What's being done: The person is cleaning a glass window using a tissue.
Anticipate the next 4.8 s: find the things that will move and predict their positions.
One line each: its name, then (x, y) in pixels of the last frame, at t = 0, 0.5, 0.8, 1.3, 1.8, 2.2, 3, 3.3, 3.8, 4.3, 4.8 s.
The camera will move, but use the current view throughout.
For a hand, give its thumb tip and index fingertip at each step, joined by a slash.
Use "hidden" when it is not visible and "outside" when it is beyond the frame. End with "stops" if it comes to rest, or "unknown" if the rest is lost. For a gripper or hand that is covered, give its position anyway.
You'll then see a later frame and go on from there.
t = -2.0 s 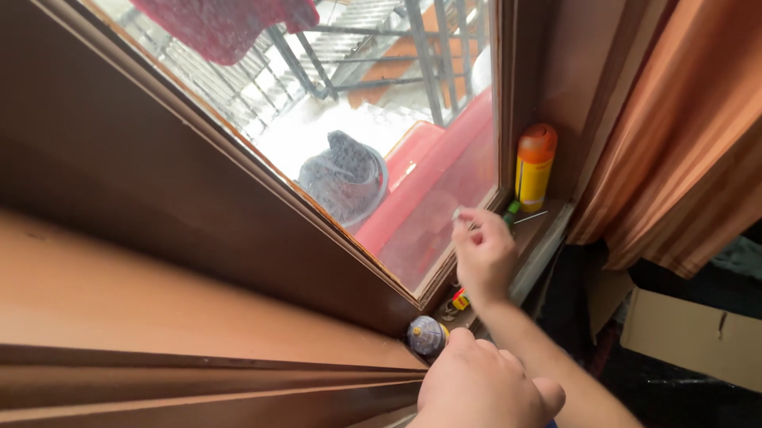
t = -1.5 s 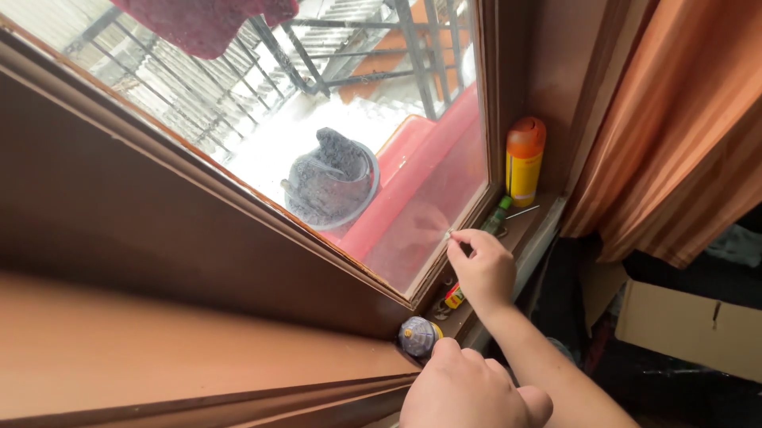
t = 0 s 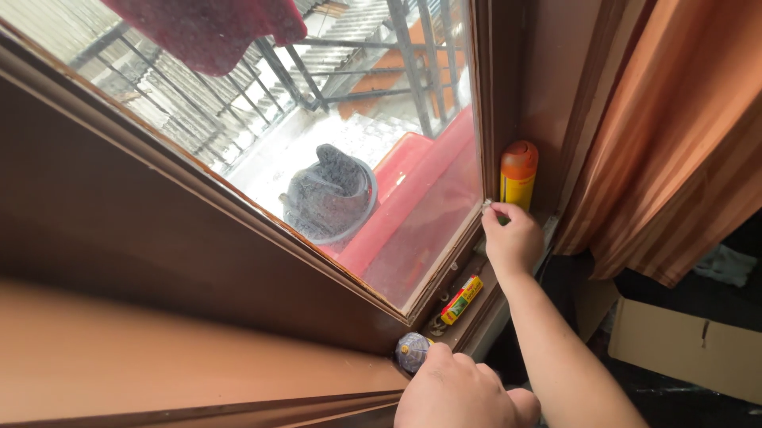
small dirty tissue wad: (487, 204) (480, 196) (466, 162) (491, 264) (597, 344) (541, 427) hidden hidden hidden hidden hidden
left hand: (502, 422)/(488, 419) (499, 422)/(496, 420) (499, 424)/(499, 420) outside outside outside outside outside outside outside outside
right hand: (487, 208)/(492, 206) (483, 198)/(487, 197) (468, 169)/(469, 167) (516, 270)/(498, 257) (625, 359)/(592, 321) (554, 425)/(533, 410) outside outside/(504, 421) outside outside outside

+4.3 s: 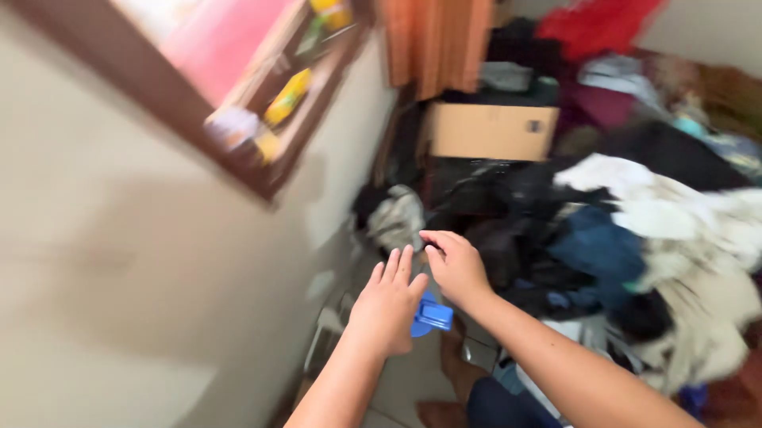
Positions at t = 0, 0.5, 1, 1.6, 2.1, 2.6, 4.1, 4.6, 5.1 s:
clear spray bottle with blue top: (430, 315) (526, 371) (540, 396) (544, 405) outside (550, 407) hidden hidden hidden
white tissue sheet: (652, 216) (652, 216) (649, 311) (707, 349) (707, 373) (705, 331) hidden hidden outside
left hand: (397, 331)/(415, 282) (486, 361)/(533, 322) (498, 380)/(550, 352) (487, 396)/(561, 357) (525, 425)/(595, 403) (494, 387)/(580, 354) unknown
right hand: (429, 247)/(424, 234) (611, 315)/(622, 273) (640, 320)/(638, 311) outside/(740, 348) outside outside/(708, 274) unknown

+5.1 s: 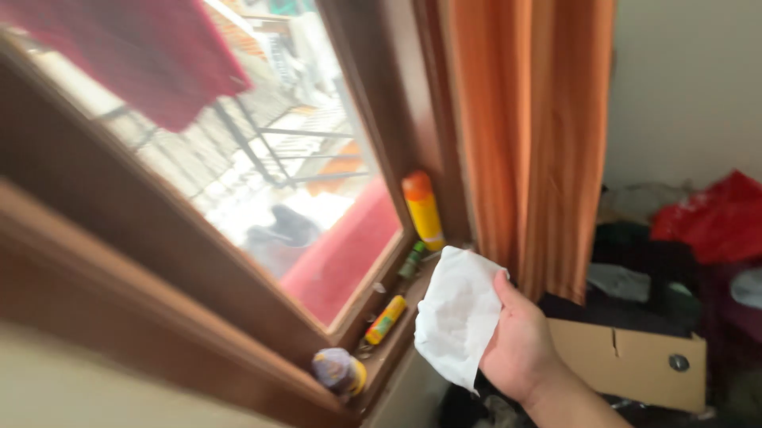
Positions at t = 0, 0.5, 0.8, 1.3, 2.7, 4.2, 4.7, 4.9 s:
white tissue sheet: (458, 315) (502, 263) (485, 248) (435, 210) (403, 216) (374, 187) (366, 212) (381, 199)
left hand: outside/(486, 417) (428, 344)/(441, 301) (404, 276)/(427, 243) (386, 252)/(408, 202) (365, 250)/(371, 201) (295, 120)/(277, 27) (213, 191)/(254, 91) (216, 188)/(216, 49)
right hand: (500, 270)/(454, 263) (554, 258)/(515, 230) (535, 245)/(508, 215) (370, 230)/(377, 198) (391, 216)/(364, 196) (364, 203)/(374, 175) (369, 219)/(378, 186) (379, 210)/(393, 179)

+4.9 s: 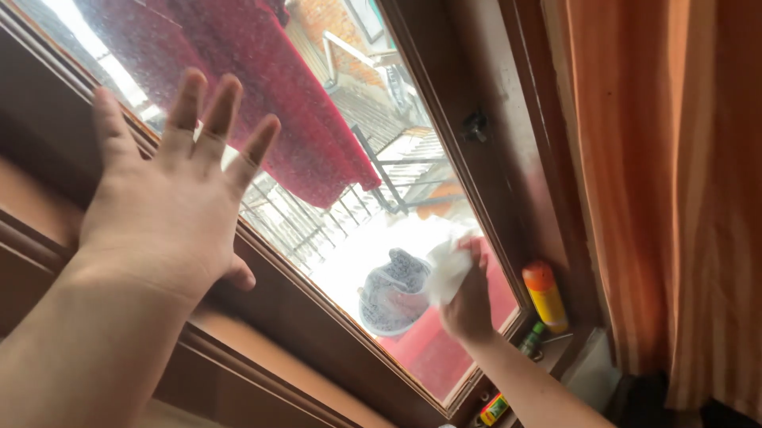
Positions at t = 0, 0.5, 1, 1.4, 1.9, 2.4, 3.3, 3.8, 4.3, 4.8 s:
white tissue sheet: (446, 270) (421, 264) (359, 288) (380, 269) (358, 281) (394, 231) (429, 218) (455, 239) (449, 252) (428, 266)
left hand: (264, 271)/(275, 124) (256, 245)/(234, 66) (262, 248)/(234, 68) (246, 250)/(233, 77) (243, 249)/(231, 78) (254, 264)/(249, 80) (254, 266)/(254, 92) (251, 217)/(273, 100) (254, 213)/(271, 98) (219, 222)/(252, 92)
right hand: (443, 283)/(461, 248) (422, 284)/(426, 250) (378, 283)/(379, 252) (382, 287)/(390, 245) (372, 284)/(367, 249) (394, 250)/(392, 218) (420, 247)/(418, 224) (461, 257)/(452, 233) (444, 280)/(443, 259) (448, 269)/(426, 250)

